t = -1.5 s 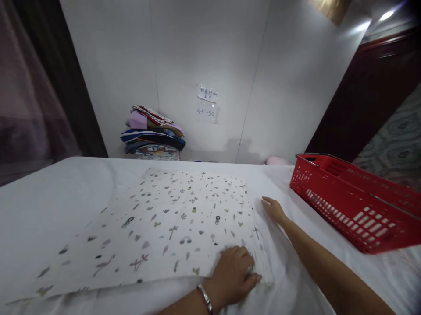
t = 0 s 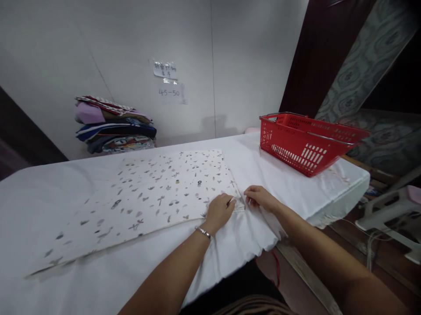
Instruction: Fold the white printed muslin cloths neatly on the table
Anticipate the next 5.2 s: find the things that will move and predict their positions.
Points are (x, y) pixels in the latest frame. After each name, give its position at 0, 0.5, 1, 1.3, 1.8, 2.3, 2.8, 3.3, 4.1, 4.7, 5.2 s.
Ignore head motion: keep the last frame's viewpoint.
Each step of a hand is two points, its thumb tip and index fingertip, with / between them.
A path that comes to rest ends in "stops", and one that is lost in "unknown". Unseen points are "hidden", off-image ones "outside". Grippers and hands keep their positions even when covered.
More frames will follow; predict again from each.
white printed muslin cloth: (157, 190) (151, 187) (148, 188) (148, 191) (148, 191) (147, 192) (149, 191) (148, 191) (147, 194) (161, 189) (163, 187)
left hand: (234, 201)/(233, 206) (234, 201)/(238, 200) (237, 204)/(240, 205) (237, 205)/(237, 206) (232, 199)/(232, 204) (236, 204)/(238, 204) (229, 197)/(229, 201) (232, 201)/(233, 203) (233, 205)/(237, 206) (234, 211)/(238, 213) (233, 213)/(238, 213)
right hand: (243, 193)/(245, 196) (241, 205)/(244, 208) (243, 201)/(249, 206) (243, 199)/(246, 204) (241, 207)/(245, 210) (241, 201)/(246, 204) (242, 201)/(246, 206) (240, 201)/(247, 205) (235, 189)/(236, 191) (230, 172)/(230, 168) (225, 172)/(227, 171)

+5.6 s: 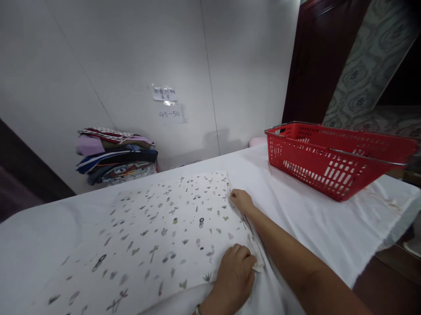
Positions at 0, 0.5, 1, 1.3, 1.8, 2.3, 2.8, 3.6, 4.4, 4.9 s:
right hand: (232, 198)/(232, 199) (232, 196)/(230, 192) (226, 206)/(220, 204) (233, 198)/(227, 194) (228, 202)/(223, 196) unknown

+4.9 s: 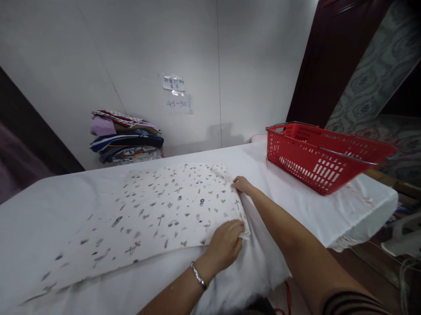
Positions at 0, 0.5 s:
left hand: (237, 240)/(247, 233) (233, 263)/(244, 253)

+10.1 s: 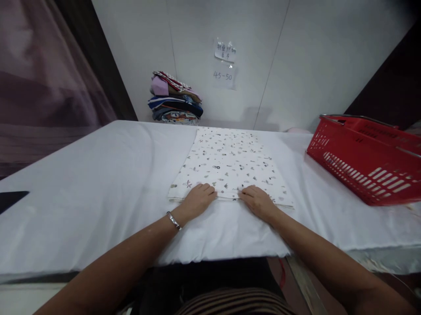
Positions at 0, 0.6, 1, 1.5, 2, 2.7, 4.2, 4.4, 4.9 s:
white printed muslin cloth: (228, 162) (227, 161) (228, 162) (225, 162) (222, 161) (222, 162) (228, 163) (229, 167) (233, 169)
left hand: (214, 196)/(215, 198) (213, 199)/(216, 199) (209, 198)/(218, 198) (227, 196)/(233, 198) (227, 195)/(232, 198) (227, 195)/(232, 199) (232, 204)/(235, 206) (231, 205)/(235, 207) (196, 205)/(202, 203)
right hand: (243, 198)/(236, 197) (248, 201)/(237, 197) (249, 202)/(240, 199) (252, 201)/(241, 196) (295, 203)/(289, 199) (291, 197)/(292, 202) (274, 201)/(269, 198) (253, 207)/(249, 205) (252, 208)/(250, 210)

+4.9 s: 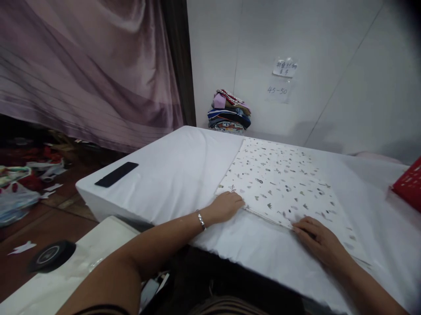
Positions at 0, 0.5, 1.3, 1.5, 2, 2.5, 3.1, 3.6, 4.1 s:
left hand: (238, 206)/(243, 206) (214, 192)/(213, 193) (223, 192)/(220, 188) (221, 197)/(220, 187) (221, 197)/(221, 187) (220, 195)/(220, 191) (220, 197)/(218, 191) stops
right hand: (297, 230)/(293, 232) (263, 211)/(258, 211) (248, 211)/(244, 206) (246, 209)/(243, 206) (223, 195)/(222, 195) (226, 194)/(223, 195) (221, 195)/(222, 198) (222, 196)/(222, 199) (221, 195)/(218, 198)

